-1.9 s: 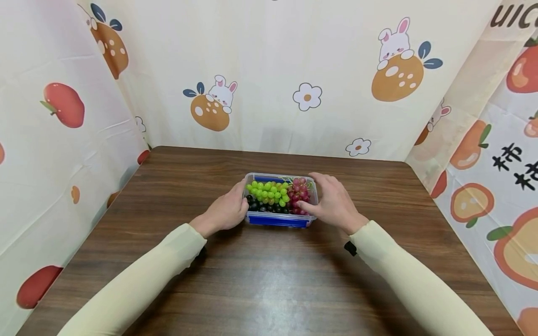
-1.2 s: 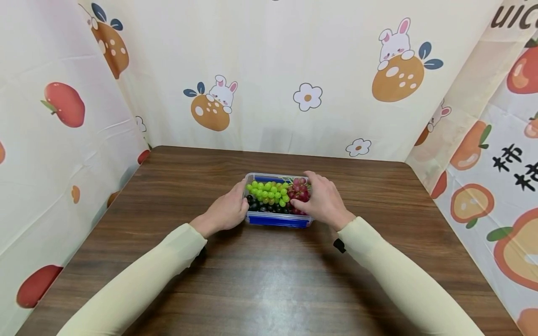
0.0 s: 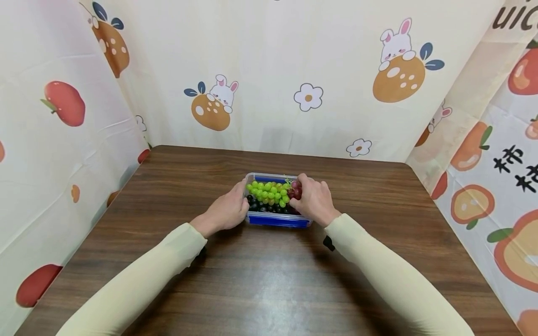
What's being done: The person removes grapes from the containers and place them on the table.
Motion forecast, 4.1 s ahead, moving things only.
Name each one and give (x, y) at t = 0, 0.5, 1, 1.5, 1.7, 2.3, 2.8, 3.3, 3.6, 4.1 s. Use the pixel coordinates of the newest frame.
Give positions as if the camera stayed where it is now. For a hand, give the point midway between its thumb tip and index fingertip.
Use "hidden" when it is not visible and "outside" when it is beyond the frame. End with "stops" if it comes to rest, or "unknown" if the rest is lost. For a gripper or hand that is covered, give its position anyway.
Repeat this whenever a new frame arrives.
red grape bunch: (298, 196) (298, 195) (302, 191) (309, 184) (313, 182) (322, 179) (331, 179) (337, 185) (338, 189) (340, 196)
right hand: (294, 193) (297, 190) (300, 181) (308, 173) (312, 169) (323, 167) (333, 167) (338, 175) (339, 178) (340, 184)

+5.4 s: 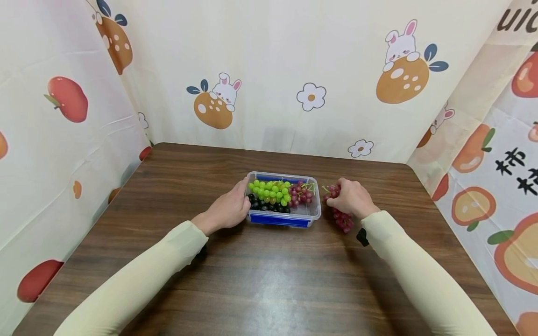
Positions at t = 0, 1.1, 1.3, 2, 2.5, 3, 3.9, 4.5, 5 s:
right hand: (335, 195) (335, 191) (336, 191) (335, 184) (330, 179) (320, 179) (303, 183) (298, 184) (295, 185)

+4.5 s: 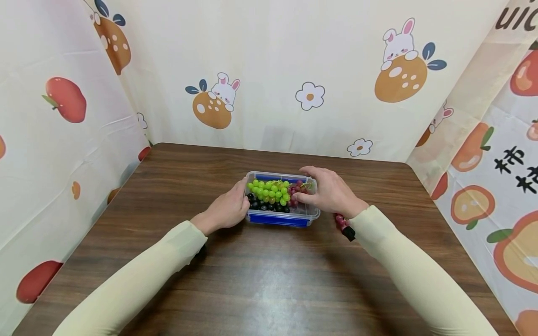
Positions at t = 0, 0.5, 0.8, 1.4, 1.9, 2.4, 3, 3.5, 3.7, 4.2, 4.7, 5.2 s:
right hand: (297, 184) (294, 184) (290, 185) (286, 184) (283, 184) (278, 186) (274, 187) (271, 188) (269, 188) (267, 190) (264, 191) (263, 193)

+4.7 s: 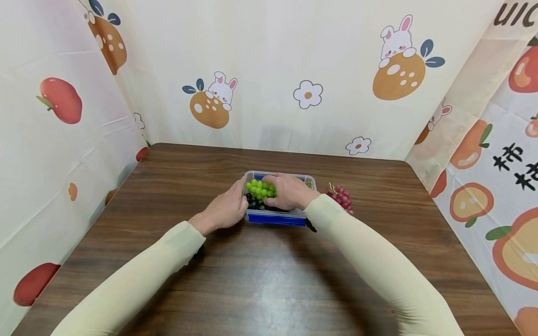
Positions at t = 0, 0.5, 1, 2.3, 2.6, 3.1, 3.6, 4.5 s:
green grape bunch: (265, 189) (265, 189) (265, 186) (272, 185) (276, 184) (282, 181) (288, 182) (298, 177)
right hand: (262, 191) (262, 192) (263, 190) (270, 190) (273, 189) (279, 186) (284, 185) (294, 181)

